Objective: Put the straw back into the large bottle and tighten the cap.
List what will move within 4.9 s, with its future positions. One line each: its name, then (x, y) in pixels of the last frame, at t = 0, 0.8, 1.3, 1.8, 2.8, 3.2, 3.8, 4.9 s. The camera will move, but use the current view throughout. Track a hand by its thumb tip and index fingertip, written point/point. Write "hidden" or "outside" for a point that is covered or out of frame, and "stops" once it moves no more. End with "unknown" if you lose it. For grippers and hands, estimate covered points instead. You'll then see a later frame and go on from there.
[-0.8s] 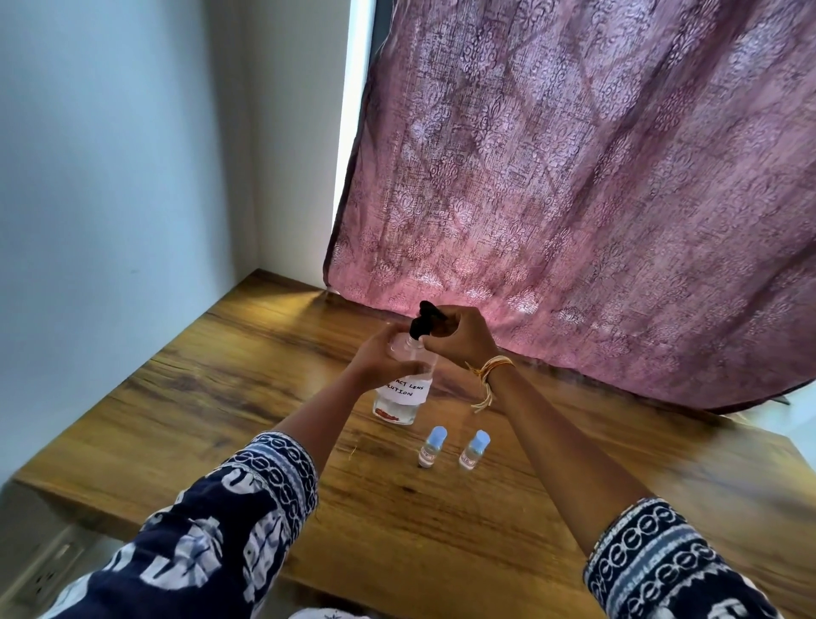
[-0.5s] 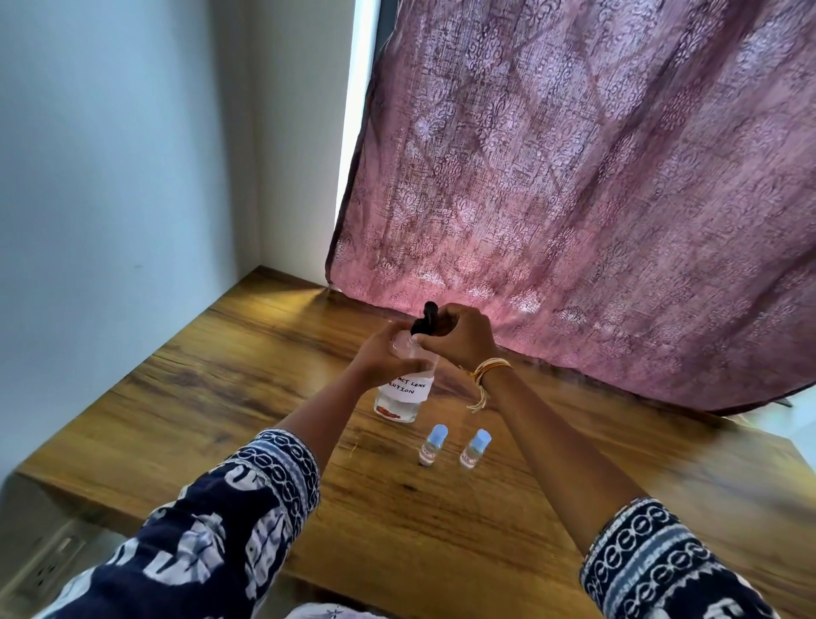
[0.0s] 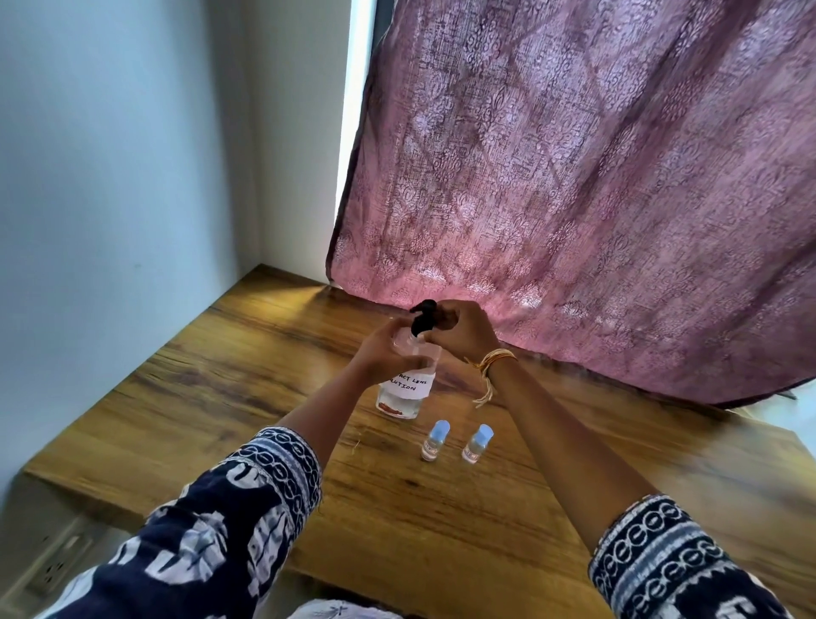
black pump cap: (425, 316) (425, 315) (431, 313) (429, 313) (424, 317) (424, 318) (424, 318) (432, 331)
left hand: (431, 363)/(415, 325) (431, 361)/(416, 324) (431, 361)/(415, 326) (431, 361)/(416, 324) (434, 361)/(421, 318) (433, 362)/(417, 324) (433, 363)/(418, 327) (411, 405)/(400, 367)
right hand: (420, 340)/(424, 321) (424, 342)/(433, 311) (404, 333)/(432, 314) (415, 334)/(421, 312) (411, 339)/(425, 311) (418, 342)/(424, 320) (416, 344)/(419, 320) (461, 412)/(477, 384)

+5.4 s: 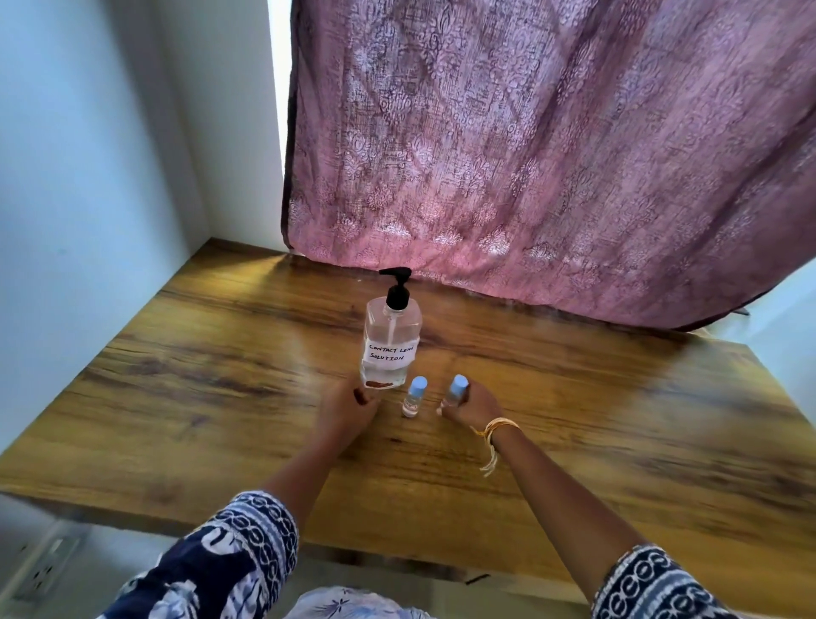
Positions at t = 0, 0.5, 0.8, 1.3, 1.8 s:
small clear bottle with blue cap: (454, 393) (453, 353) stops
small clear bottle with blue cap: (414, 396) (415, 394) (428, 383) (428, 364) (427, 365)
left hand: (380, 406)/(365, 404) (415, 412)/(398, 411) (429, 395)/(414, 401) (431, 377)/(417, 378) (416, 395)/(404, 391)
right hand: (440, 410)/(447, 400) (443, 367)/(453, 363) (448, 376)/(453, 370) (451, 390)/(459, 377) (443, 376)/(447, 366)

